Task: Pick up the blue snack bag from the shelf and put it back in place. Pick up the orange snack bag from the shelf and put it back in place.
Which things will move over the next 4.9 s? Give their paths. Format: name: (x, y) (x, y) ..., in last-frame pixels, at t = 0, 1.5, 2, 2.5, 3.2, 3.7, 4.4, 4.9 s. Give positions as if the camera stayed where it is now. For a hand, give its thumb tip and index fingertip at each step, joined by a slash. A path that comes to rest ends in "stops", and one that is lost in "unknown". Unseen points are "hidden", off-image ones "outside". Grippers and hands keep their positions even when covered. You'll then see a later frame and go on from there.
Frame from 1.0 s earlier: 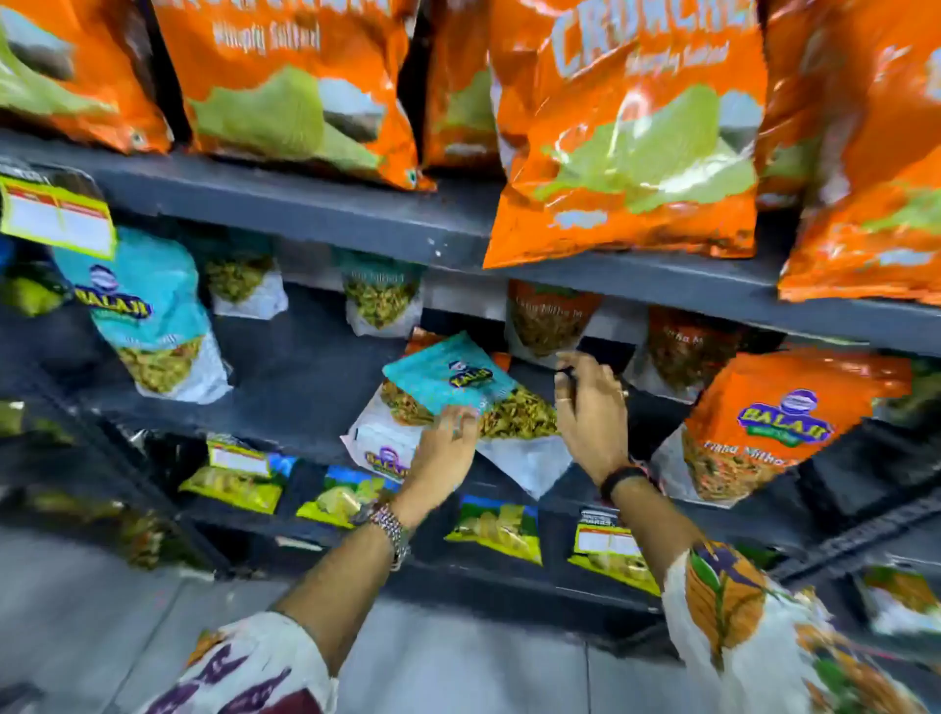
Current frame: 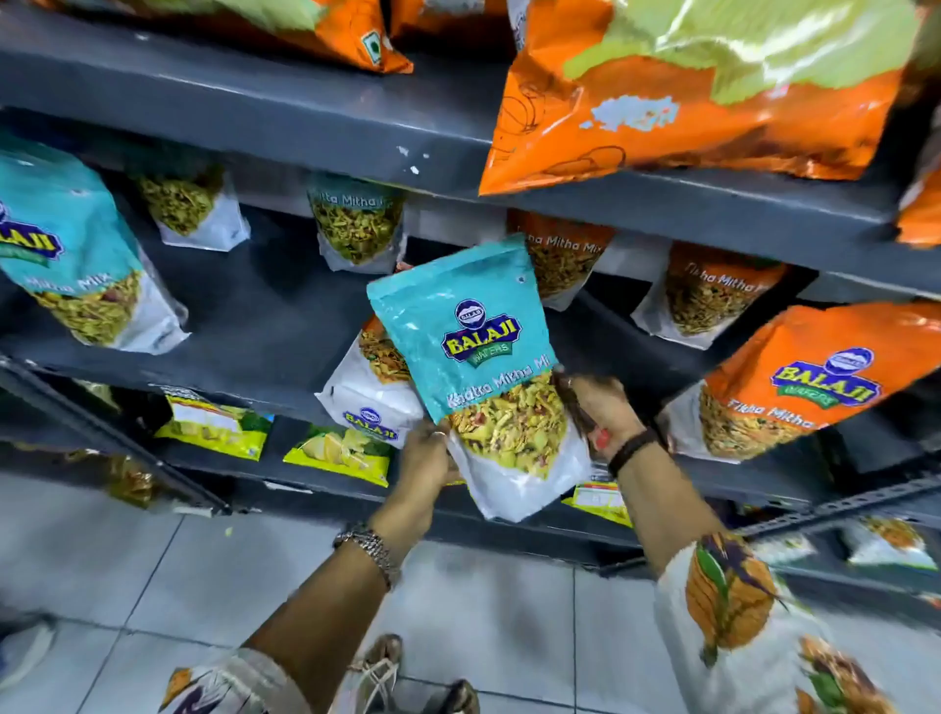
blue Balaji Khatta Mitha Mix bag: (488, 380) (215, 296) (249, 270) stops
orange Balaji Tikha Mitha Mix bag: (382, 365) (382, 365) (382, 365) (378, 343) (415, 384) (507, 501) (571, 323) (566, 325)
left hand: (444, 424)/(461, 424) (144, 339)/(129, 355) (200, 310)/(199, 317) (337, 347)/(345, 363) (357, 402)/(372, 408) (410, 514)/(423, 506) (481, 345)/(489, 359) (511, 384)/(504, 378)
right hand: (551, 372)/(548, 381) (335, 337)/(301, 324) (341, 284)/(334, 286) (464, 361)/(459, 370) (479, 415)/(479, 412) (574, 499)/(565, 492) (616, 351)/(619, 353) (599, 409)/(589, 389)

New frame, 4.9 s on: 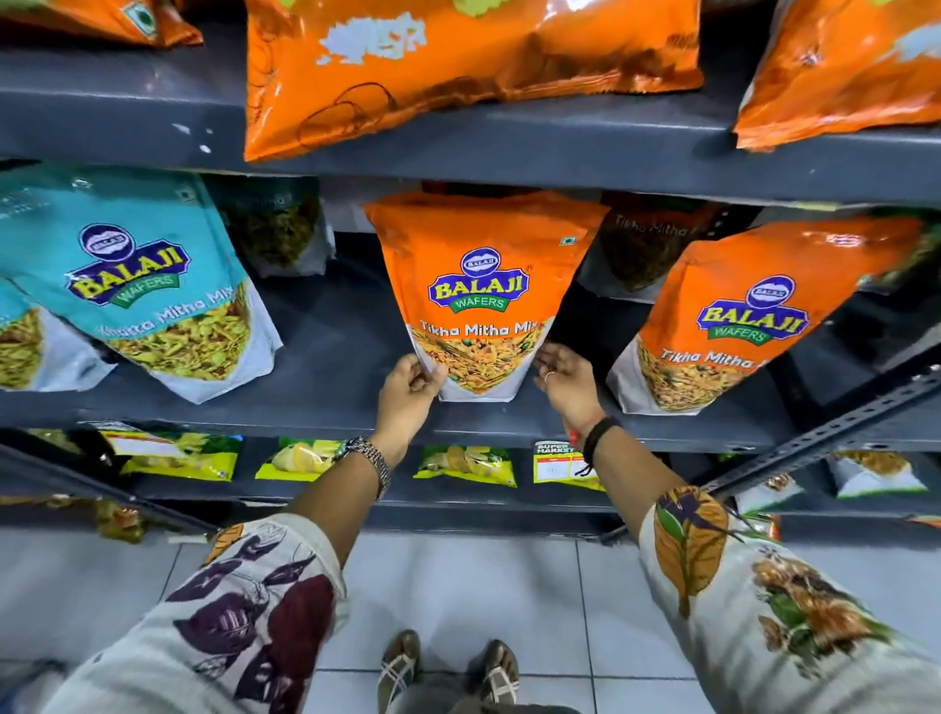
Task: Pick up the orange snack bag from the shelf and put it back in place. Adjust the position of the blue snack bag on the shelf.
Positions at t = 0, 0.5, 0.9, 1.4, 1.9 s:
left hand: (445, 367)/(440, 362) (455, 376)/(446, 374) (407, 397)/(387, 372) (142, 394)/(134, 393) (122, 355)/(143, 363)
right hand: (546, 379)/(535, 360) (551, 394)/(540, 370) (542, 419)/(536, 406) (308, 358)/(311, 355) (224, 301)/(224, 310)

